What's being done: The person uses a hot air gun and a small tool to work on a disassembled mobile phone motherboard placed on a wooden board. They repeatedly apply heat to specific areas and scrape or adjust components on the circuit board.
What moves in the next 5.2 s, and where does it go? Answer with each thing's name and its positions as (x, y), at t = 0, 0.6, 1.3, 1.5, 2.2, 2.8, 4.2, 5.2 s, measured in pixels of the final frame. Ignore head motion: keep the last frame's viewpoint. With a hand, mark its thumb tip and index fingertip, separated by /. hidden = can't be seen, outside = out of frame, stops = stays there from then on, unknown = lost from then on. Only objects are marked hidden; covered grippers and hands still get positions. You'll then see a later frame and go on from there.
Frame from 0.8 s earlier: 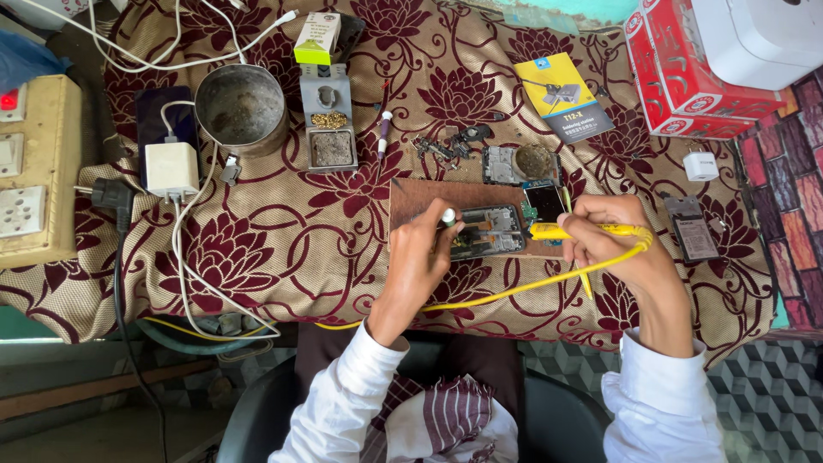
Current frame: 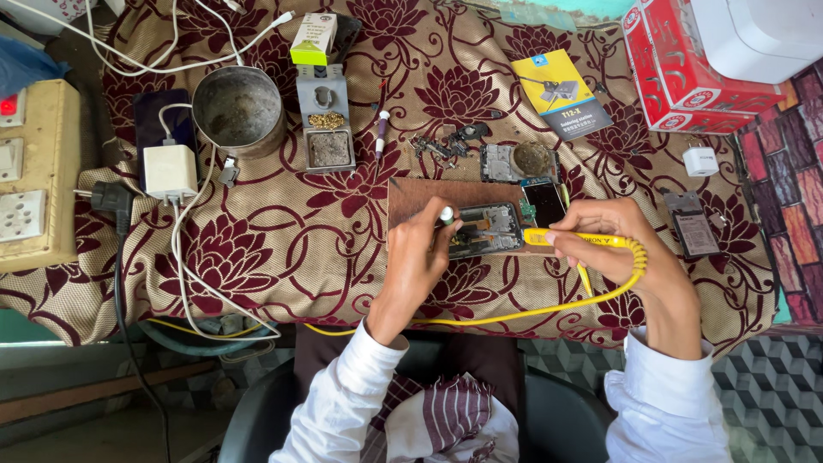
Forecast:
yellow soldering iron: (561, 238) (560, 236) (561, 235) (560, 238) (557, 255) (555, 257) (534, 262) (532, 243)
right hand: (555, 243)/(555, 246) (554, 237)/(558, 247) (556, 231)/(565, 247) (556, 239)/(561, 249) (554, 250)/(559, 261) (553, 253)/(560, 268) (530, 258)/(541, 268) (525, 241)/(543, 248)

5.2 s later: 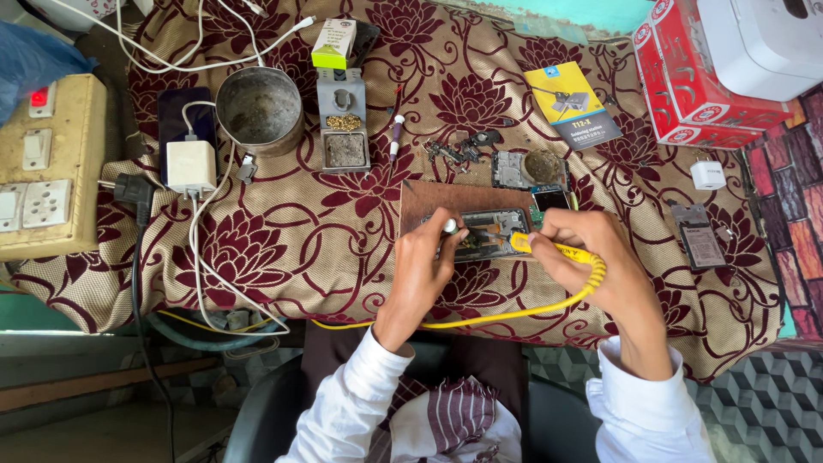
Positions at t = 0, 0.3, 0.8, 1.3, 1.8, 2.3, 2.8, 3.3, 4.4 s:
yellow soldering iron: (541, 247) (540, 238) (541, 238) (545, 237) (557, 270) (556, 298) (556, 292) (553, 285) (553, 263)
small white-capped screwdriver: (449, 228) (448, 229) (447, 228) (442, 234) (432, 218) (434, 221) (433, 225) (457, 258) (458, 258)
left hand: (459, 231)/(454, 224) (459, 231)/(454, 224) (461, 230)/(455, 222) (457, 236)/(451, 230) (448, 217)/(440, 213) (451, 220)/(443, 216) (450, 224)/(444, 222) (469, 257)/(467, 248) (464, 256)/(468, 250)
right hand: (535, 245)/(552, 253) (535, 238)/(551, 247) (533, 240)/(553, 248) (535, 237)/(554, 248) (558, 268)/(565, 278) (555, 296)/(561, 302) (557, 289)/(559, 294) (550, 284)/(562, 295) (550, 264)/(569, 276)

